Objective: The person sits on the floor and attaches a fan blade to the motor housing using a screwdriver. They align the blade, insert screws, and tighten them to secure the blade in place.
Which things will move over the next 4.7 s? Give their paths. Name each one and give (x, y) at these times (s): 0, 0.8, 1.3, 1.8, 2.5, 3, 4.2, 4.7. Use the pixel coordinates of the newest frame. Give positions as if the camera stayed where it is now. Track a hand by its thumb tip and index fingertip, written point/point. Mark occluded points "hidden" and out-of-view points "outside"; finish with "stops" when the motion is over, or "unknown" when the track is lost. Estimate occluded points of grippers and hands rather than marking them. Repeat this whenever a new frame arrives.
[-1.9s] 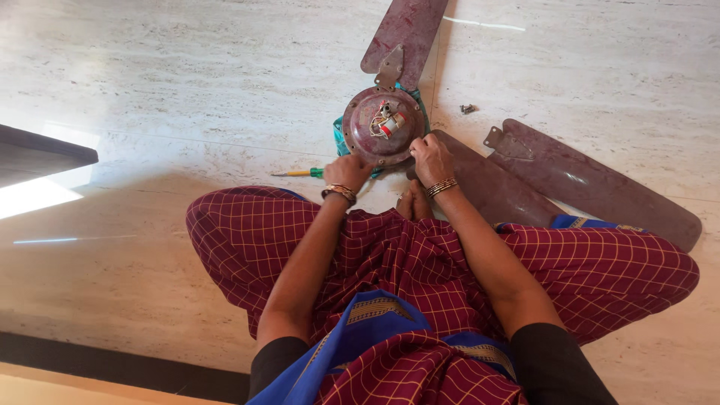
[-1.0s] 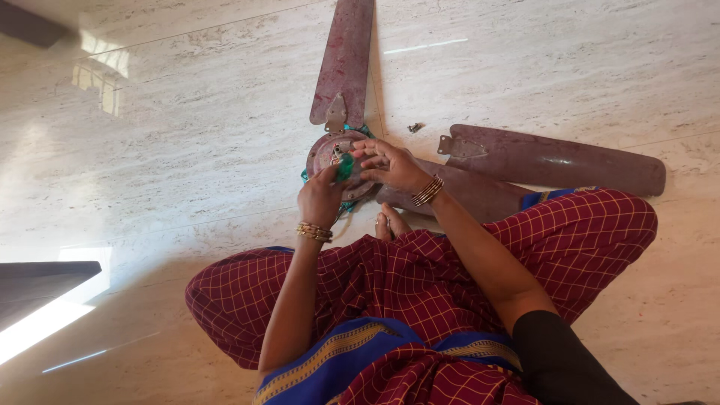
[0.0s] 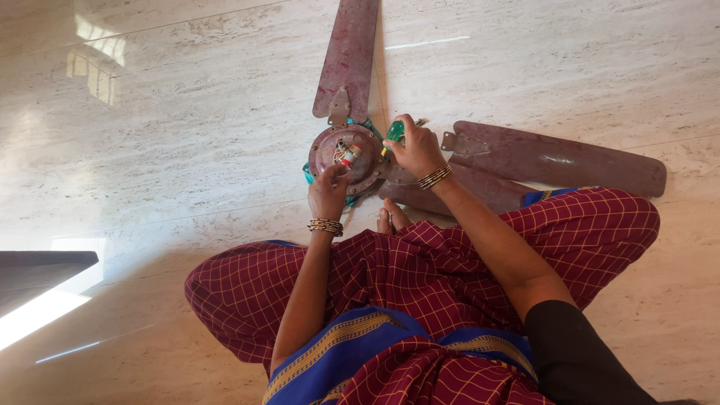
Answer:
left hand: (347, 176)/(343, 167) (366, 142)/(360, 132) (382, 128)/(377, 121) (385, 134)/(382, 125) (378, 123)/(372, 111) (379, 128)/(373, 118) (401, 137)/(391, 126) (400, 136)/(389, 125)
right hand: (384, 142)/(396, 123) (371, 143)/(384, 123) (377, 142)/(378, 114) (379, 144)/(380, 125) (378, 140)/(383, 125) (379, 143)/(382, 127) (392, 147)/(386, 119) (394, 146)/(386, 115)

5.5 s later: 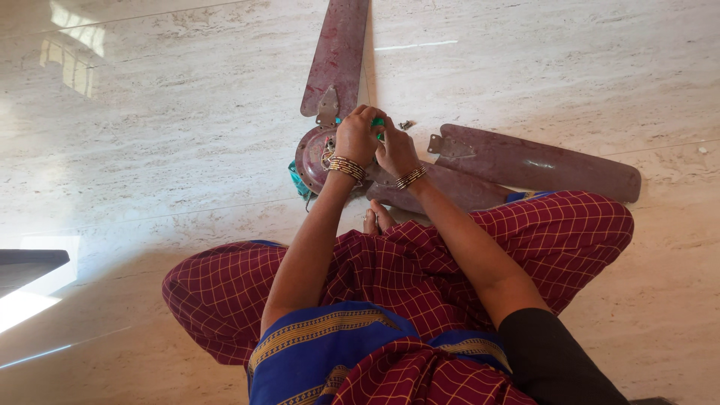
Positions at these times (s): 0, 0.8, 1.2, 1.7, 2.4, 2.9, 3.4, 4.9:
green-handled screwdriver: (379, 127) (372, 146) (368, 141) (370, 147) (368, 143) (372, 145) (374, 147) (380, 128)
left hand: (381, 127)/(381, 118) (381, 148)/(373, 143) (372, 142)/(368, 134) (371, 142)/(373, 136) (375, 140)/(366, 133) (378, 145)/(373, 136) (379, 146)/(381, 137) (389, 129)/(383, 116)
right hand: (378, 140)/(380, 116) (374, 158)/(371, 134) (374, 155)/(370, 137) (366, 153)/(373, 133) (368, 153)/(370, 134) (371, 156)/(376, 141) (372, 157)/(377, 138) (378, 138)/(381, 124)

